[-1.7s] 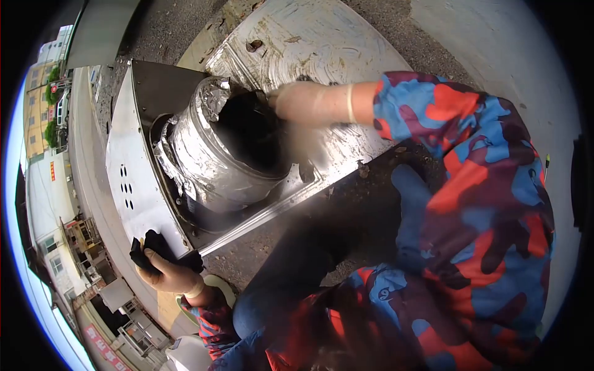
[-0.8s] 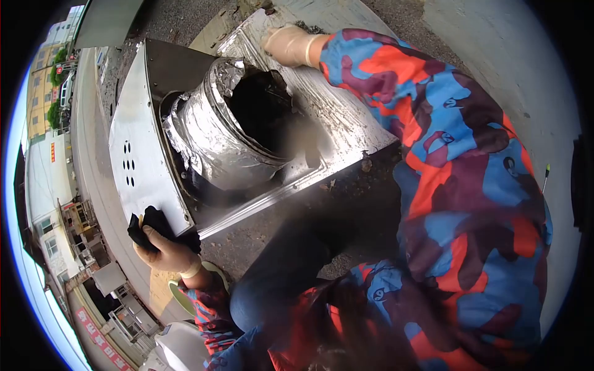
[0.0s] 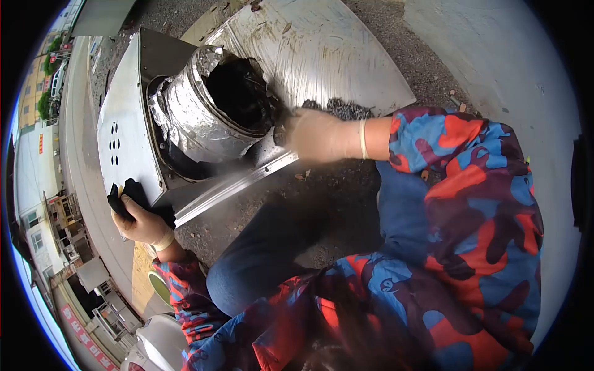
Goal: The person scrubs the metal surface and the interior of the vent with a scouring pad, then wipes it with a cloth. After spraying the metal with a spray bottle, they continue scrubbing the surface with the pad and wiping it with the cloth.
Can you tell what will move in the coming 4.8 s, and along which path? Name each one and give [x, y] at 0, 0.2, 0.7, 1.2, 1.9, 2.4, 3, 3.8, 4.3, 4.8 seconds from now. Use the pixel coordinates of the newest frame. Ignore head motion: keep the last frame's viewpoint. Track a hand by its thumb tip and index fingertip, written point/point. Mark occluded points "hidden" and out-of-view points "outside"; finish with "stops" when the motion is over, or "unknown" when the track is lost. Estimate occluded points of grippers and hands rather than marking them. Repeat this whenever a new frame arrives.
steel wool scouring pad: [342, 110] [346, 102] [356, 86] [367, 69] [351, 76] [394, 83] [411, 113] [424, 141] stops
black cloth: [135, 198] [135, 197] [133, 197] [134, 198] [132, 197] [143, 202] [231, 239] outside [409, 104] [383, 89]
left hand: [122, 198]/[117, 189] [124, 197]/[118, 187] [124, 199]/[118, 188] [123, 200]/[118, 190] [123, 197]/[118, 188] [118, 194]/[118, 185] [147, 232]/[155, 196] outside [176, 249]/[191, 222] [194, 227]/[213, 204]
right hand: [305, 152]/[298, 145] [326, 50]/[309, 40] [315, 66]/[298, 57] [312, 89]/[295, 84] [362, 79]/[346, 62] [405, 98]/[406, 74] [423, 137]/[419, 97] unknown

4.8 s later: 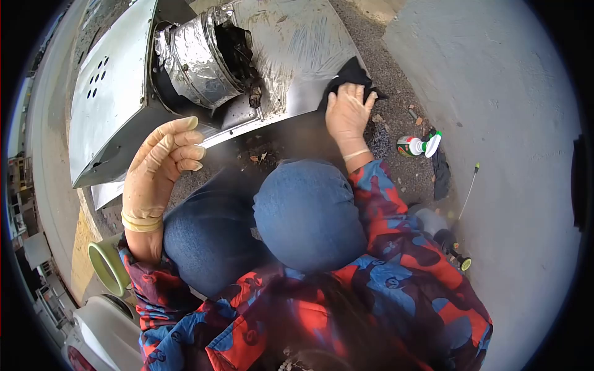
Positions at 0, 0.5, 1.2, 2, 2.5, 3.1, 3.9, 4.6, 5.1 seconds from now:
black cloth: [351, 79] [346, 85] [288, 67] [271, 98] [266, 105] [284, 91] [296, 58] [317, 87] [365, 71]
left hand: [166, 133]/[189, 121] [172, 139]/[194, 127] [174, 145]/[195, 135] [159, 159]/[179, 147] [162, 158]/[182, 146] [176, 155]/[192, 141] [167, 152]/[183, 141] [318, 133]/[319, 100] [357, 98]/[371, 78]
right hand: [331, 95]/[345, 86] [324, 112]/[335, 101] [259, 91]/[267, 77] [223, 126]/[232, 109] [258, 139]/[255, 131] [258, 119]/[265, 102] [272, 75]/[279, 65] [499, 170]/[501, 131] [495, 140]/[487, 116]

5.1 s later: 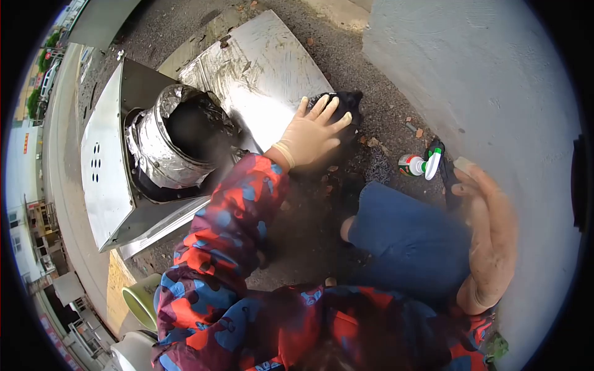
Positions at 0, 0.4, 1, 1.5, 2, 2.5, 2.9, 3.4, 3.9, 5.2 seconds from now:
black cloth: [338, 109] [329, 112] [300, 63] [276, 36] [263, 32] [266, 38] [254, 30] [247, 21] [288, 61] [226, 37]
left hand: [334, 142]/[345, 116] [338, 87]/[335, 69] [298, 29]/[292, 17] [266, 11]/[260, 3] [241, 32]/[236, 24] [282, 48]/[253, 46] [276, 30]/[262, 23] [274, 17]/[269, 6] [306, 86]/[304, 64] [229, 41]/[219, 35]
right hand: [479, 200]/[470, 167] [469, 183]/[460, 157] [456, 130]/[447, 121] [454, 128]/[446, 129] [462, 136]/[449, 127] [452, 153]/[439, 126] [441, 136]/[426, 124] [427, 124]/[416, 123] [421, 160]/[404, 132] [419, 134]/[404, 127]

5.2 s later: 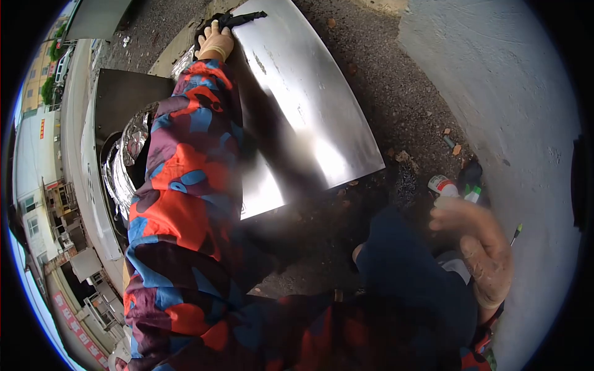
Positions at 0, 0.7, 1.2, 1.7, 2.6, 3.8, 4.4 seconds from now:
black cloth: [223, 22] [235, 27] [246, 88] [209, 63] [231, 19] [245, 27] [240, 46]
left hand: [226, 27]/[214, 20] [266, 31]/[252, 17] [266, 115]/[238, 95] [224, 61]/[200, 68] [243, 21]/[231, 13] [260, 29]/[242, 22] [253, 51]/[235, 41]
right hand: [468, 246]/[450, 205] [464, 262]/[443, 215] [447, 287]/[435, 231] [455, 261]/[437, 208] [457, 245]/[442, 203] [443, 279]/[431, 226] [449, 269]/[436, 223]

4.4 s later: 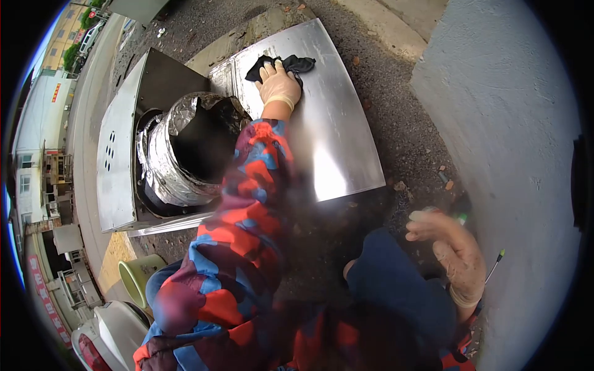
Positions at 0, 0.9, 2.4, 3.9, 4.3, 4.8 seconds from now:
black cloth: [280, 66] [333, 93] [352, 113] [337, 109] [295, 59] [281, 49]
left hand: [290, 73]/[276, 60] [350, 118]/[338, 92] [379, 141]/[368, 106] [350, 143]/[340, 113] [299, 64]/[284, 52] [281, 57]/[266, 49]
right hand: [435, 248]/[424, 216] [430, 263]/[420, 227] [437, 277]/[427, 240] [435, 265]/[428, 232] [433, 255]/[424, 222] [444, 254]/[435, 225]

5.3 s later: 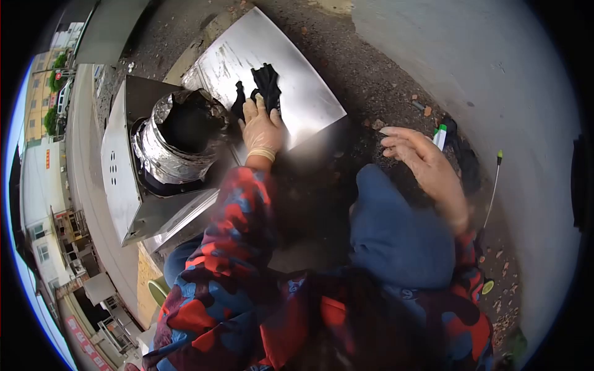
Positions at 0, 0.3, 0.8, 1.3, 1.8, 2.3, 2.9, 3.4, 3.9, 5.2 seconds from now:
black cloth: [262, 88] [270, 105] [254, 89] [258, 106] [256, 104] [255, 103] [254, 103] [255, 102] [256, 101] [254, 113]
white and green spray bottle: [438, 139] [438, 139] [423, 144] [406, 136] [353, 130] [303, 113] [304, 108] [297, 86] [263, 69] [214, 79]
left hand: [274, 113]/[256, 97] [276, 131]/[260, 111] [261, 102]/[245, 87] [263, 132]/[246, 113] stops
right hand: [400, 147]/[388, 133] [410, 191]/[414, 183] [421, 151]/[436, 139] [412, 126]/[417, 113] [322, 113]/[326, 96] [255, 101]/[263, 80] [252, 92]/[260, 74] [242, 76]/[250, 56] [208, 68]/[208, 59] [162, 82]/[154, 73]

